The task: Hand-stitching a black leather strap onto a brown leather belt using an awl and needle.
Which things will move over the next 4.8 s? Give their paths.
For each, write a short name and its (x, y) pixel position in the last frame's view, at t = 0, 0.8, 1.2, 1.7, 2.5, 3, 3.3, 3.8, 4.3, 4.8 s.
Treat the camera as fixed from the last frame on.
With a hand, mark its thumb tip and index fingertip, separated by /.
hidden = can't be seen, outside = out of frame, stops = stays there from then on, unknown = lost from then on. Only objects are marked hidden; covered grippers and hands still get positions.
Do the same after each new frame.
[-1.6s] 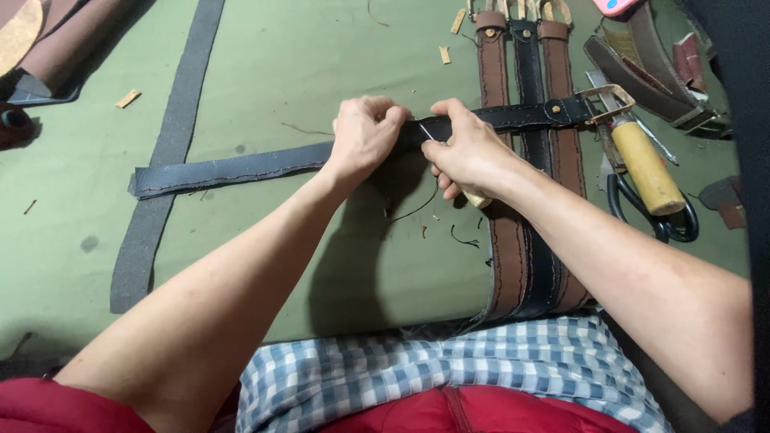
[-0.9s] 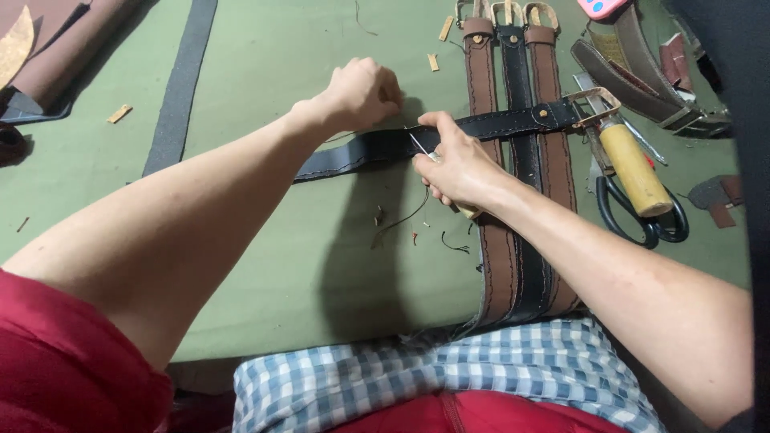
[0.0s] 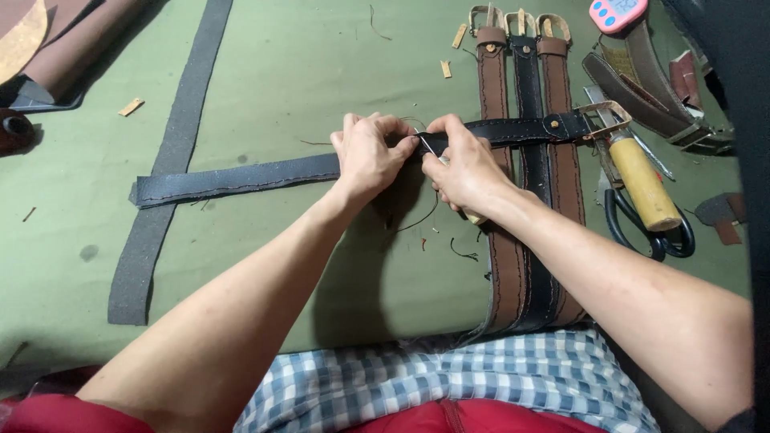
awl with pale wooden handle: (455, 186) (446, 190) (446, 190) (454, 184) (441, 191) stops
left hand: (415, 144)/(413, 138) (419, 142)/(416, 140) (420, 145)/(415, 143) (417, 142)/(414, 140) (413, 125)/(411, 121) (403, 126)/(401, 127) (413, 113)/(413, 109) (422, 123)/(418, 117) (392, 117)/(387, 124) (408, 128)/(405, 127)
right hand: (430, 159)/(429, 136) (425, 170)/(431, 122) (426, 176)/(432, 131) (430, 168)/(439, 121) (425, 168)/(431, 129) (423, 169)/(431, 131) (426, 170)/(433, 134) (425, 168)/(433, 131) (422, 168)/(431, 132) (420, 173)/(427, 131)

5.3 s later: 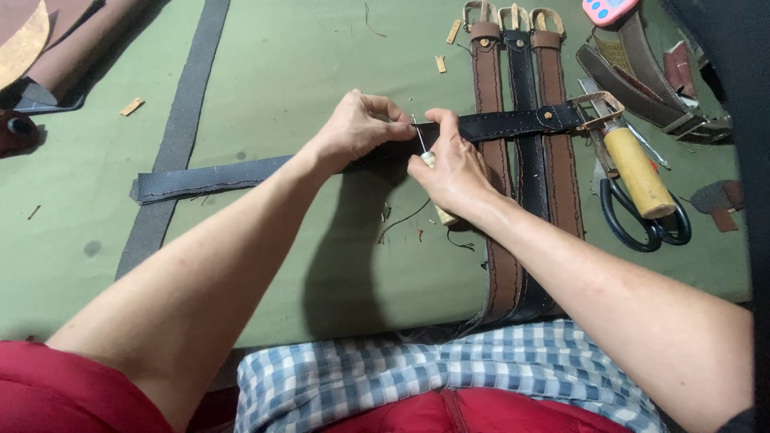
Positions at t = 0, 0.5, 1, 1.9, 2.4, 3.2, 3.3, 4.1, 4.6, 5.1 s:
awl with pale wooden handle: (436, 182) (435, 195) (444, 183) (453, 188) (475, 159) (469, 183) (469, 184) (492, 137) (489, 141) (487, 140)
left hand: (422, 135)/(415, 126) (413, 135)/(410, 131) (412, 134)/(413, 131) (407, 129)/(406, 131) (407, 133)/(404, 133) (414, 137)/(412, 133) stops
right hand: (417, 164)/(430, 115) (421, 168)/(421, 136) (426, 155)/(426, 135) (431, 156)/(423, 126) (447, 135)/(440, 126) (438, 156)/(427, 132) (439, 153)/(426, 134) (452, 122)/(429, 122) (445, 130)/(445, 118) (447, 122)/(456, 116)

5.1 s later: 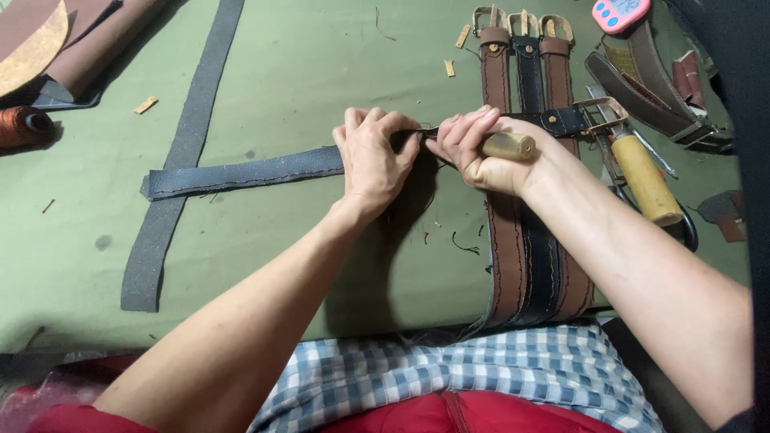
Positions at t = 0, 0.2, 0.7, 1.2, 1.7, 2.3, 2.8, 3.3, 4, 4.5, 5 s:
awl with pale wooden handle: (493, 143) (491, 154) (467, 184) (462, 185) (475, 174) (475, 143) (458, 141) (470, 164) (473, 166) (461, 154) (481, 174)
right hand: (455, 125)/(463, 119) (453, 131)/(459, 127) (435, 151)/(436, 135) (433, 149)/(434, 138) (429, 147)/(426, 138) (443, 132)/(443, 128) (433, 132)/(429, 135) (431, 135)/(436, 140) (431, 140)/(431, 144) (435, 127)/(436, 131) (428, 148)/(440, 151)

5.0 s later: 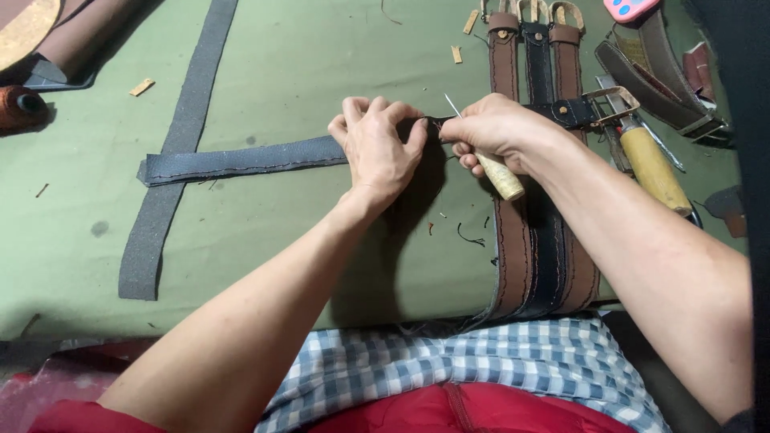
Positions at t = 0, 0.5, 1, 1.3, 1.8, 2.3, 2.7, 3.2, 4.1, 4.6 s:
black leather belt with buckle: (404, 130) (403, 131) (402, 131) (401, 132) (401, 133) (402, 133) (400, 132) (399, 132) (406, 136) (419, 137)
awl with pale wooden handle: (490, 165) (477, 156) (485, 156) (489, 167) (482, 167) (482, 167) (482, 172) (476, 170) (477, 170) (610, 180)
right hand: (436, 137)/(448, 140) (442, 129)/(444, 131) (460, 127)/(456, 125) (454, 108)/(452, 133) (436, 125)/(445, 132) (444, 113)/(441, 139) (433, 129)/(445, 139) (433, 129)/(445, 133) (438, 124)/(445, 127) (593, 159)/(604, 125)

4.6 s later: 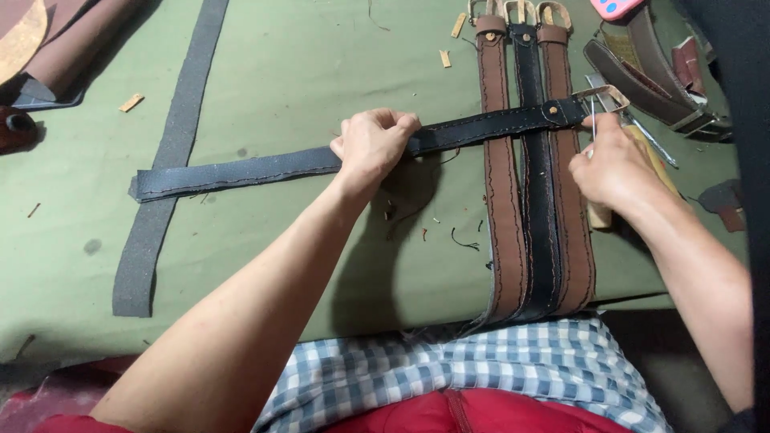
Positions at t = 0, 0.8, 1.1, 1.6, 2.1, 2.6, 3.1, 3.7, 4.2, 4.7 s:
black leather belt with buckle: (407, 143) (400, 148) (399, 148) (402, 146) (405, 146) (405, 146) (388, 145) (386, 147) (391, 147) (383, 147)
awl with pale wooden handle: (597, 180) (586, 165) stops
brown stitching thread: (433, 192) (432, 191) (429, 193) (431, 196) (431, 195) (429, 192) (396, 111) (375, 181) (371, 185) (365, 183)
left hand: (411, 121)/(416, 133) (412, 118)/(413, 120) (415, 121)/(420, 112) (397, 140)/(422, 118) (418, 123)/(416, 122) (416, 125)/(413, 115) (371, 84)/(368, 79) (337, 125)/(346, 113) (337, 132)/(329, 131) (345, 123)/(339, 115)
right hand: (581, 159)/(590, 125) (431, 126)/(426, 129) (427, 128)/(422, 128) (427, 123)/(429, 124) (427, 125)/(433, 126) (426, 126)/(434, 127) (436, 122)/(434, 130) (440, 140)/(436, 124) stops

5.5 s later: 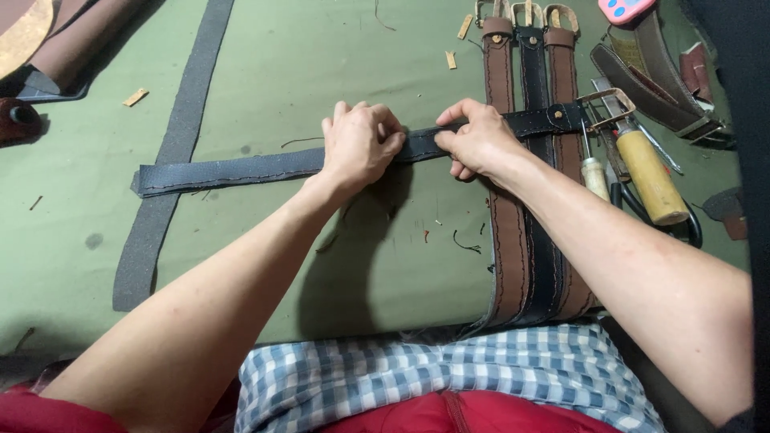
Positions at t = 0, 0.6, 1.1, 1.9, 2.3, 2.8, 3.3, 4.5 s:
black leather belt with buckle: (403, 147) (382, 152) (399, 149) (404, 146) (404, 147) (408, 146) (412, 147) (397, 148)
awl with pale wooden handle: (593, 173) (593, 173) (593, 173) (593, 173) (593, 173) (593, 173) (603, 189) (465, 188)
brown stitching thread: (343, 214) (365, 192) (386, 185) (373, 200) (367, 208) stops
left hand: (401, 140)/(397, 140) (311, 152)/(309, 149) (400, 141)/(397, 133) (394, 134)/(396, 116) (406, 138)/(415, 131) (402, 138)/(408, 134) (398, 140)/(410, 142) (386, 138)/(392, 142)
right hand: (445, 142)/(439, 130) (437, 130)/(441, 127) (442, 128)/(442, 126) (452, 125)/(443, 125) (437, 131)/(442, 127) (447, 129)/(449, 121) (575, 156)/(594, 149) (447, 149)/(443, 122)

